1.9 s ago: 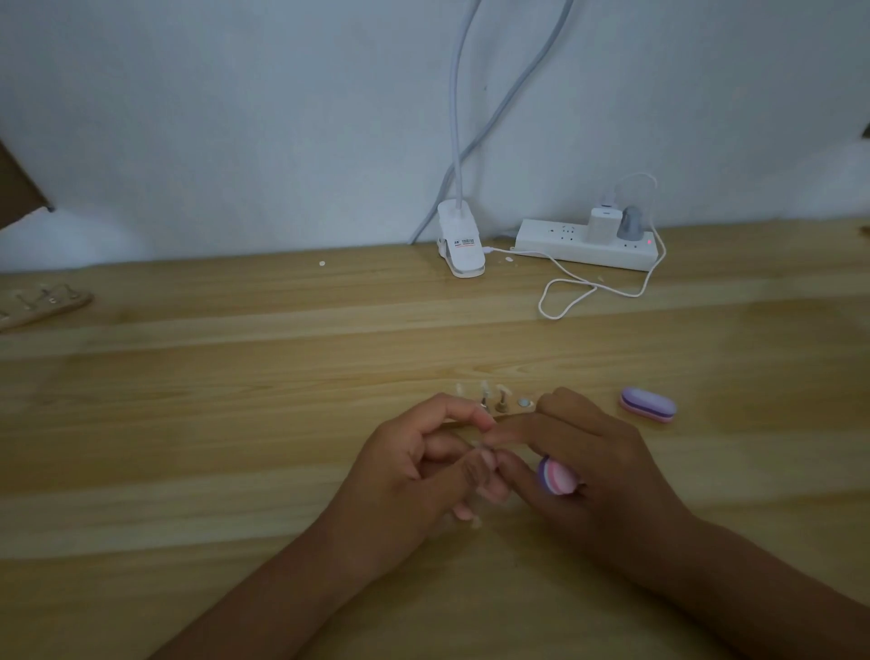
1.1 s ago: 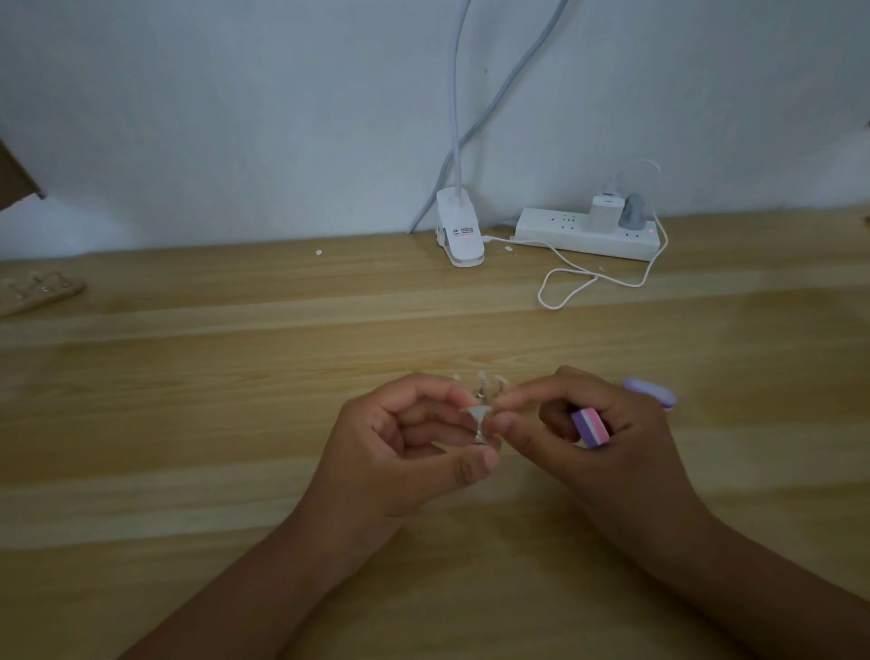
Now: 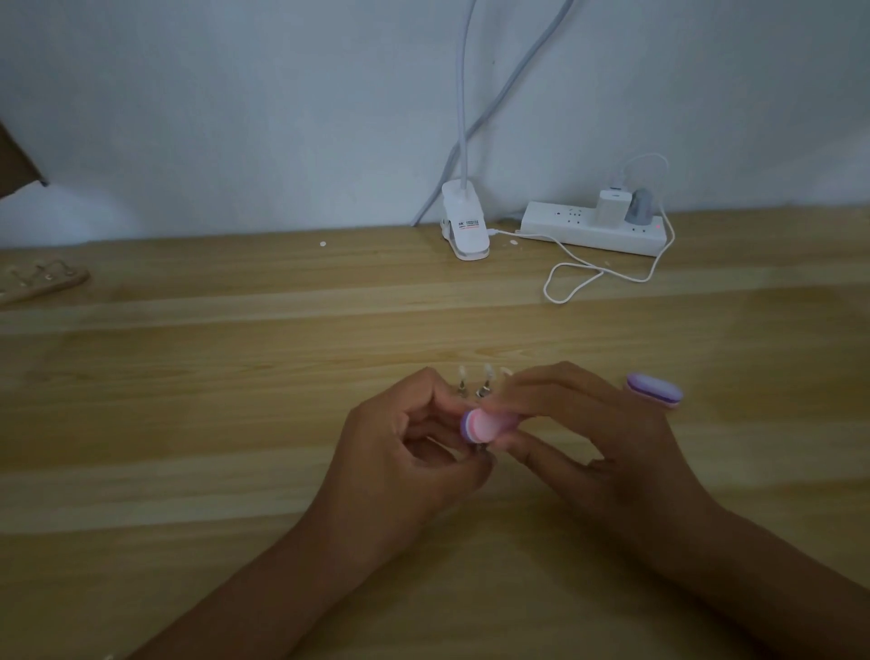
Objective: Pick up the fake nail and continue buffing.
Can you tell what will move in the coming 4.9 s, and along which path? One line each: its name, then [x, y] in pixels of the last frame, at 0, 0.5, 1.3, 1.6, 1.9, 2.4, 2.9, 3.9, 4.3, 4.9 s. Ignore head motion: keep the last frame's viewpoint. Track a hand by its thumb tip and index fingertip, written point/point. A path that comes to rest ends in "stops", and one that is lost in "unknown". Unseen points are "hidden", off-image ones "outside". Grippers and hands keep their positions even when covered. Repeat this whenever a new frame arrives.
pink and purple nail buffer block: [488, 425] [504, 412] [515, 398] [506, 412] [495, 422] [516, 392] [490, 433] [479, 438] [485, 426] [486, 432]
clear fake nail on a small metal stand: [481, 448] [475, 433] [481, 428] [477, 423] [487, 447] [486, 433] hidden hidden hidden hidden
left hand: [493, 457]/[481, 424] [489, 464]/[479, 423] [496, 461]/[487, 399] [489, 447]/[486, 395] [495, 453]/[496, 398] [497, 457]/[493, 400] [495, 462]/[498, 403] [496, 460]/[496, 399] [491, 455]/[492, 396] [495, 463]/[493, 406]
right hand: [500, 430]/[486, 402] [527, 407]/[508, 394] [534, 400]/[521, 391] [526, 410]/[506, 404] [517, 414]/[497, 400] [535, 396]/[518, 380] [510, 419]/[489, 398] [508, 422]/[477, 403] [503, 421]/[483, 396] [507, 428]/[485, 403]

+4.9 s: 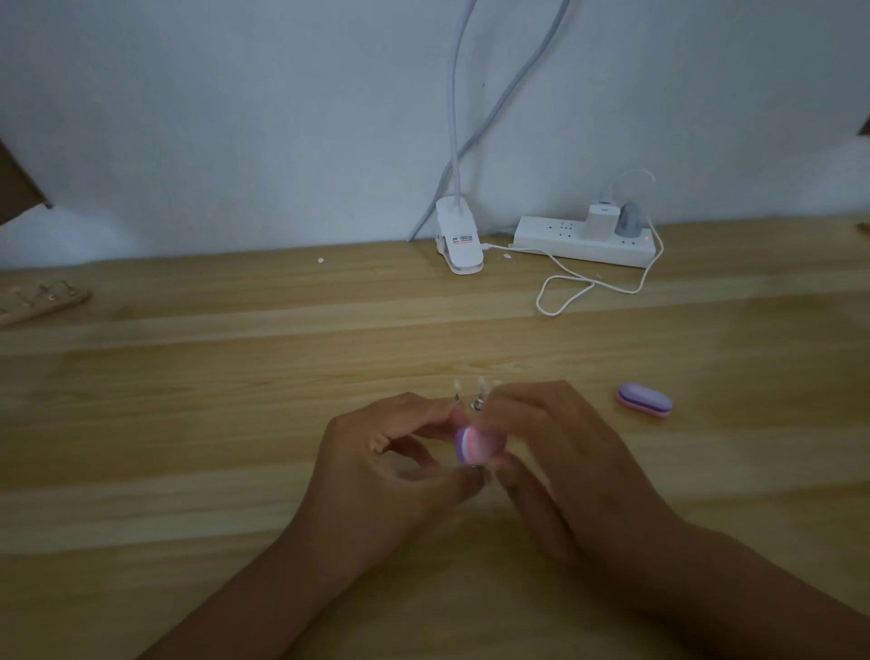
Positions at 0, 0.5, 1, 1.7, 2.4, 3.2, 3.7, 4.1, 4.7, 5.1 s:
pink and purple nail buffer block: [478, 445] [500, 428] [487, 430] [495, 434] [511, 408] [497, 441] [486, 428] [475, 450] [505, 411] [506, 413]
clear fake nail on a small metal stand: hidden [471, 454] [476, 463] [475, 461] [474, 438] [446, 413] [453, 420] [460, 425] [472, 434] [473, 435]
left hand: [488, 476]/[485, 419] [480, 481]/[474, 428] [484, 485]/[481, 418] [494, 486]/[487, 419] [484, 481]/[477, 425] [439, 428]/[453, 404] [465, 436]/[477, 423] [480, 453]/[488, 433] [475, 443]/[484, 427] [473, 443]/[482, 433]
right hand: [499, 440]/[477, 417] [520, 428]/[497, 414] [512, 428]/[491, 410] [513, 434]/[494, 411] [529, 416]/[512, 396] [513, 447]/[496, 426] [506, 434]/[481, 407] [498, 437]/[473, 421] [530, 413]/[500, 403] [531, 411]/[503, 402]

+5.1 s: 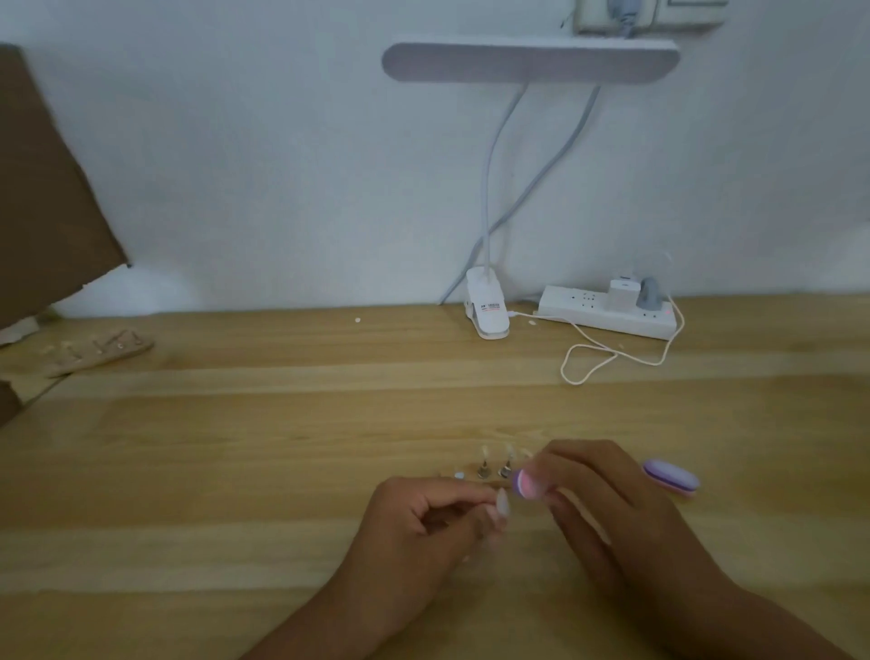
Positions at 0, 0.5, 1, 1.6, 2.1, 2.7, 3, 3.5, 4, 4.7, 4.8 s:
pink and purple nail buffer block: [533, 483] [499, 523] [496, 505] [508, 506] [516, 502] [530, 483] [515, 508] [528, 493] [518, 507] [527, 500] [508, 529]
left hand: [502, 511]/[510, 501] [499, 508]/[509, 494] [484, 506]/[493, 488] [483, 506]/[494, 488] [496, 512]/[503, 502] [502, 504]/[509, 500] [496, 507]/[512, 500] [497, 507]/[515, 508] [497, 512]/[517, 511] [497, 517]/[521, 520] [502, 521]/[525, 513]
right hand: [558, 483]/[530, 472] [524, 509]/[501, 500] [429, 548]/[390, 525] [517, 500]/[490, 499] [536, 503]/[512, 479] [554, 483]/[527, 474] [538, 501]/[510, 491] [549, 489]/[524, 477] [540, 504]/[519, 492] [549, 496]/[529, 485] [534, 512]/[504, 492]

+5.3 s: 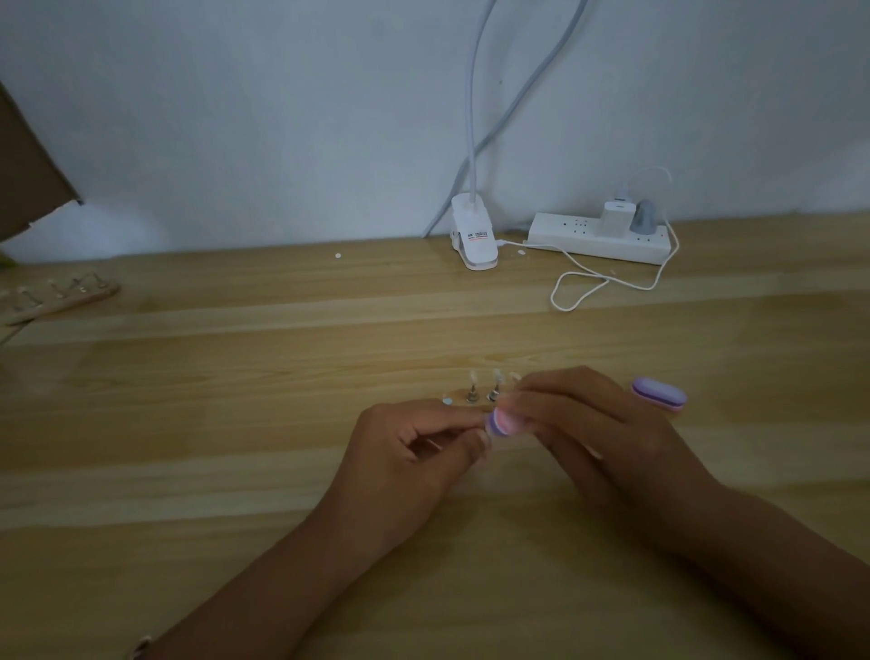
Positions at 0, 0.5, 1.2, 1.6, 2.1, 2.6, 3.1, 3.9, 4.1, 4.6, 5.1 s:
pink and purple nail buffer block: [506, 420] [488, 444] [507, 426] [488, 448] [515, 412] [492, 450] [527, 405] [572, 475] [567, 474] [561, 438] [556, 440]
clear fake nail on a small metal stand: hidden hidden [488, 424] [484, 417] [491, 426] [492, 426] [493, 426] [494, 452] [489, 457] [497, 462] [497, 466]
left hand: [492, 433]/[505, 415] [493, 436]/[513, 415] [489, 432]/[502, 417] [484, 428]/[501, 419] [485, 433]/[507, 451] [486, 435]/[504, 459] [482, 429]/[487, 461] [490, 464]/[501, 451] [489, 468]/[501, 452] [500, 468]/[509, 463] [503, 462]/[504, 473]
right hand: [536, 412]/[503, 398] [519, 436]/[485, 426] [539, 413]/[509, 409] [520, 423]/[492, 418] [545, 400]/[519, 395] [510, 452]/[480, 459] [549, 397]/[523, 384] [521, 502]/[512, 472] [518, 494]/[514, 481] [506, 458]/[504, 466] [500, 456]/[498, 458]

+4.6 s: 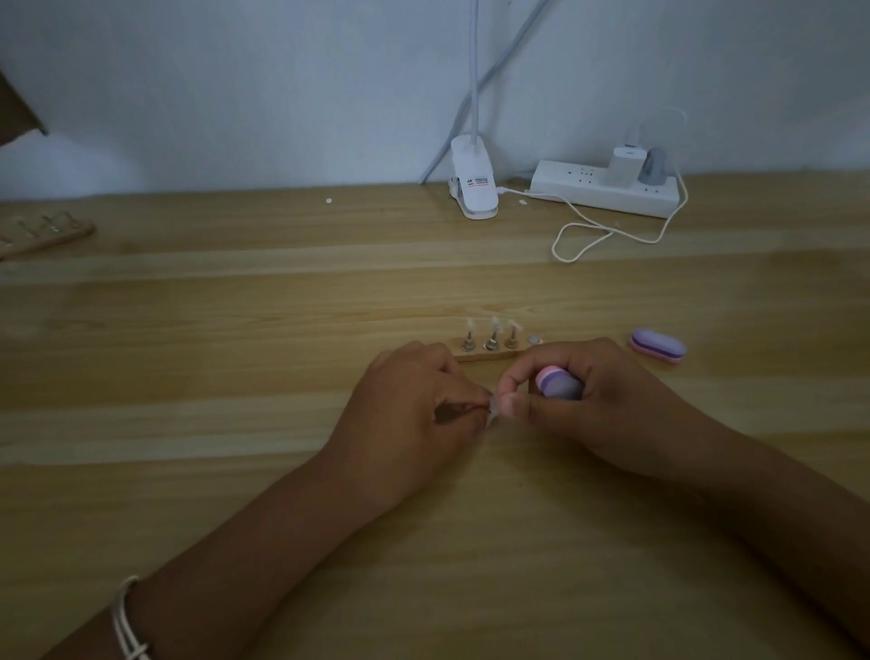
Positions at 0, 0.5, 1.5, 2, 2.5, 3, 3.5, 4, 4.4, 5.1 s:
pink and purple nail buffer block: [559, 384] [554, 385] [550, 370] [520, 372] [494, 401] [498, 405] [517, 398] [520, 379] [510, 385] [510, 385]
clear fake nail on a small metal stand: [492, 407] [492, 411] [493, 410] [494, 404] [493, 422] [493, 425] [491, 405] [441, 341] [445, 333] [447, 337]
left hand: [495, 413]/[504, 409] [499, 406]/[499, 418] [491, 414]/[496, 417] [497, 415]/[497, 413] [494, 419]/[491, 413] [494, 417]/[502, 408] [492, 416]/[497, 409] [446, 351]/[454, 340] [455, 338]/[454, 329] [450, 329]/[453, 323]
right hand: [502, 403]/[499, 410] [495, 401]/[493, 402] [483, 390]/[495, 404] [529, 394]/[495, 364] [516, 401]/[491, 390] [519, 406]/[496, 391] [530, 405]/[520, 398] [528, 395]/[518, 384] [520, 395]/[502, 387] [519, 395]/[500, 387]

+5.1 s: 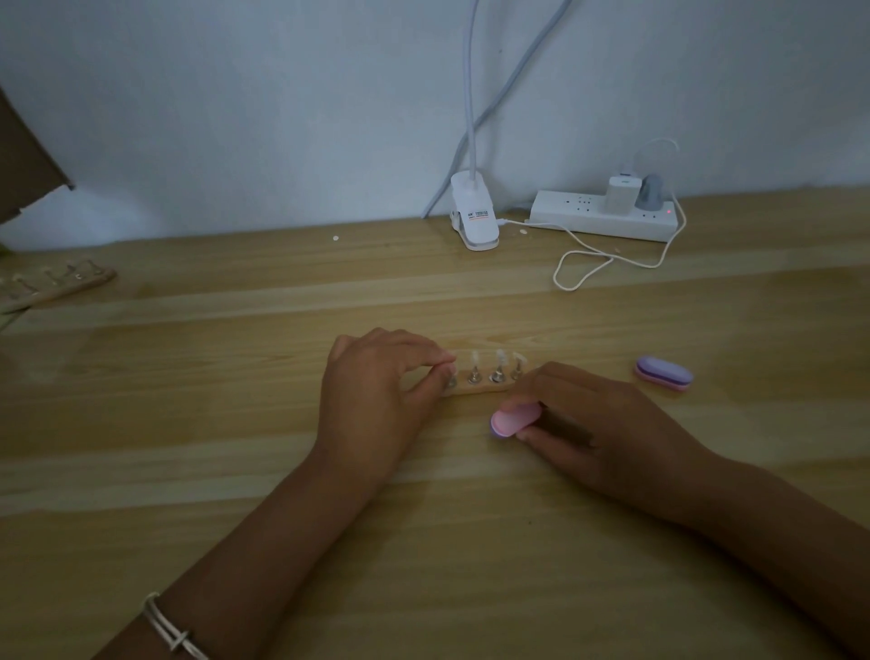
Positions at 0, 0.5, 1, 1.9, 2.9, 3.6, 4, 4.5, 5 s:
pink and purple nail buffer block: [515, 419] [514, 419] [514, 418] [522, 397] [504, 396] [500, 407] [487, 421] [480, 428] [482, 428]
left hand: [454, 365]/[456, 359] [443, 373]/[451, 355] [444, 381]/[443, 354] [475, 417]/[468, 398] [478, 399]/[486, 386] [483, 399]/[488, 388] [468, 398]/[482, 392] [462, 403]/[479, 399] [469, 399]/[486, 395]
right hand: [525, 429]/[506, 422] [524, 428]/[503, 419] [523, 430]/[502, 419] [533, 416]/[524, 387] [528, 392]/[511, 368] [530, 396]/[502, 380] [522, 404]/[491, 396] [513, 411]/[480, 401] [520, 408]/[488, 399]

